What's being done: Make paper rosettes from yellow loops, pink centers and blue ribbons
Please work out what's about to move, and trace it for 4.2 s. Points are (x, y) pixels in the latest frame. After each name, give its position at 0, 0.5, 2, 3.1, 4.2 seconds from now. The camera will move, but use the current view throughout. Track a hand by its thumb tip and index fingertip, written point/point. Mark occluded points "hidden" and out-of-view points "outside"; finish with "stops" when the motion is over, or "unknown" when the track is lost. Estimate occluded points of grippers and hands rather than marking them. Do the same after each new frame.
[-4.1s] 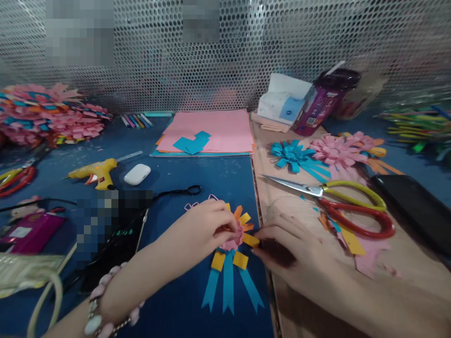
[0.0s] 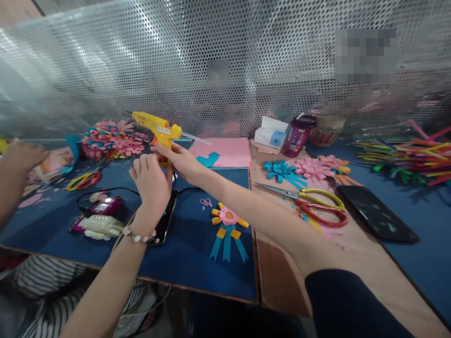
yellow hot glue gun: (161, 131) (179, 143) (200, 154) (194, 161) (193, 163)
yellow paper loop: (221, 233) hidden (168, 160) (170, 163) (168, 163)
left hand: (172, 165)/(161, 158) (232, 232)/(239, 217) (170, 162)/(165, 153) (171, 166)/(167, 156) (170, 166)/(167, 157)
right hand: (155, 144)/(152, 145) (174, 151)/(172, 154) (193, 166)/(193, 164) (190, 174)/(194, 178) (191, 177)/(194, 181)

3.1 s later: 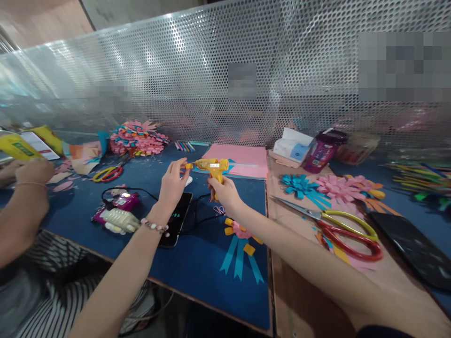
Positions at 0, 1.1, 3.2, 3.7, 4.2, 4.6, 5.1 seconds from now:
yellow hot glue gun: (215, 168) (214, 170) (165, 171) stops
yellow paper loop: (189, 166) (187, 167) (171, 159) (206, 174) stops
left hand: (190, 169)/(187, 159) (189, 169)/(187, 160) (172, 166)/(165, 157) (205, 179)/(205, 174) stops

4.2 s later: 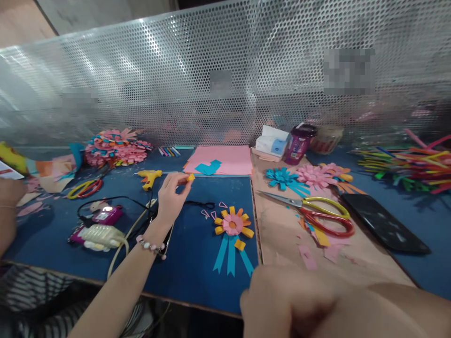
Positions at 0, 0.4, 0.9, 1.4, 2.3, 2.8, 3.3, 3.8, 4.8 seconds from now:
pink and yellow paper rosette: (233, 223) (233, 223) (235, 224) (230, 182) (224, 190) stops
yellow paper loop: (191, 177) (191, 177) (193, 179) (207, 187) (212, 191) stops
left hand: (192, 183)/(191, 177) (191, 182)/(191, 177) (193, 184)/(191, 175) (206, 192)/(199, 178) (213, 198)/(209, 182) stops

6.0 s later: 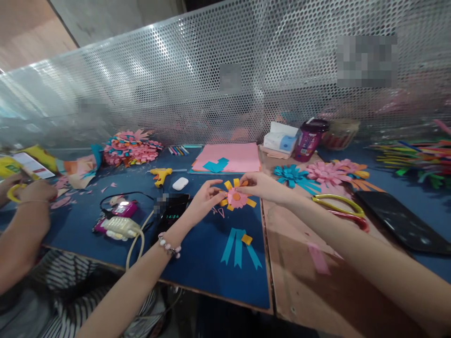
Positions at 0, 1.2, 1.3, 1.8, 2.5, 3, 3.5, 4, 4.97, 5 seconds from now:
pink and yellow paper rosette: (237, 197) (223, 197) (223, 199) (221, 201) (222, 200) (222, 201) (217, 198) (218, 201) (213, 198) (214, 198)
left hand: (225, 193)/(223, 182) (219, 189)/(221, 181) (220, 190)/(221, 181) (220, 193)/(219, 178) (221, 194)/(217, 176) (223, 192)/(220, 177) (220, 190)/(217, 179) (223, 195)/(220, 181) (216, 187)/(219, 181) (215, 186)/(219, 180)
right hand: (236, 189)/(240, 188) (239, 208)/(229, 215) (238, 212)/(228, 219) (235, 215)/(227, 223) (234, 215)/(229, 217) (233, 216)/(230, 216) (237, 206)/(229, 207) (234, 213)/(228, 212) (238, 207)/(231, 208) (238, 205)/(231, 206)

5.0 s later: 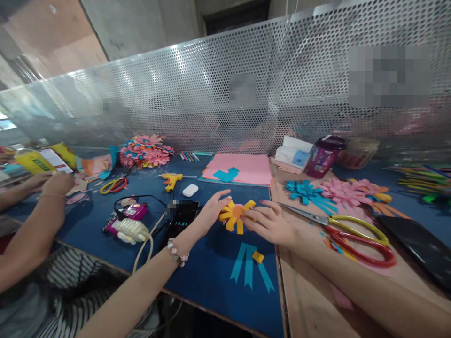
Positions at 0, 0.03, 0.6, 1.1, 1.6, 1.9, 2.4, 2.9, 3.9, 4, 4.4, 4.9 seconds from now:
yellow hot glue gun: (171, 179) (171, 179) (173, 179) (172, 172) (199, 148) (219, 151) (222, 158) (227, 165) (216, 176) stops
pink and yellow paper rosette: (237, 213) (237, 213) (259, 213) (261, 223) stops
yellow paper loop: (258, 256) (258, 256) (258, 256) (258, 256) (258, 256) (258, 256) (257, 255) (225, 216) (190, 175) stops
left hand: (229, 198)/(231, 191) (228, 197)/(231, 191) (190, 189)/(184, 189) (181, 177)/(175, 179) (198, 172)/(190, 168) (232, 228)/(232, 214) (258, 260)/(264, 251) (187, 162)/(185, 159) (191, 173)/(188, 173) stops
right hand: (250, 220)/(243, 221) (250, 219)/(243, 219) (257, 201)/(261, 206) (260, 201)/(258, 202) unknown

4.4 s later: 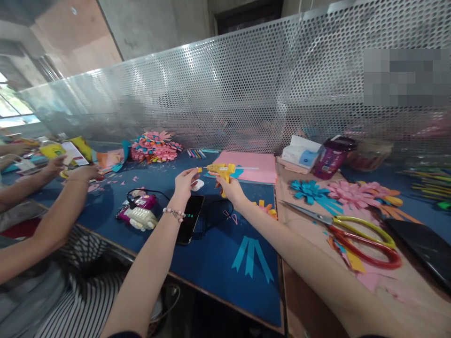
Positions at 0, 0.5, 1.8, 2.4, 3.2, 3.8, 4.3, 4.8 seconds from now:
yellow hot glue gun: (223, 172) (222, 172) (222, 173) (222, 172) (222, 173) (222, 174) (198, 177) (173, 180)
yellow paper loop: (199, 170) (200, 170) (202, 170) (202, 171) (201, 170) (198, 169) (167, 158) (157, 156)
left hand: (199, 169)/(196, 169) (200, 169)/(198, 168) (202, 169)/(199, 168) (202, 169)/(199, 168) (201, 169)/(199, 168) (198, 168)/(196, 167) (165, 158)/(153, 158) (153, 155)/(152, 157)

